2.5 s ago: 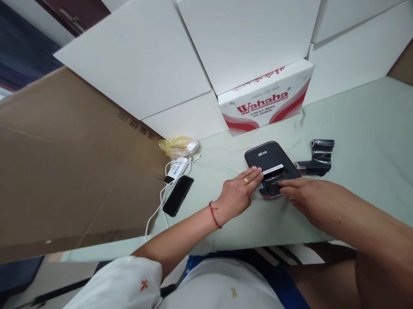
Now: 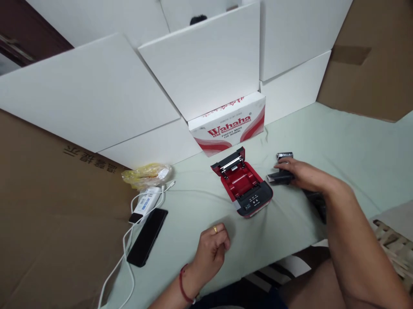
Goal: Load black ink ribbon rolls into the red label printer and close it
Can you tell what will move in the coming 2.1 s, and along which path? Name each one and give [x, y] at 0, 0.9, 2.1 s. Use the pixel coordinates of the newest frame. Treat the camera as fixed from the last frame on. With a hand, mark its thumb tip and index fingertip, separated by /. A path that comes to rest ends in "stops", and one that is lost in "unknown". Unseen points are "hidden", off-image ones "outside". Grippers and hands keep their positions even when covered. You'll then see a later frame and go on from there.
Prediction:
black ink ribbon roll: [280, 178] [264, 190] [242, 186]
left hand: [216, 245]/[225, 254] [215, 249]/[225, 254] [206, 238]/[215, 244]
right hand: [289, 181]/[272, 170] [279, 181]/[266, 179] [259, 189]/[244, 195]

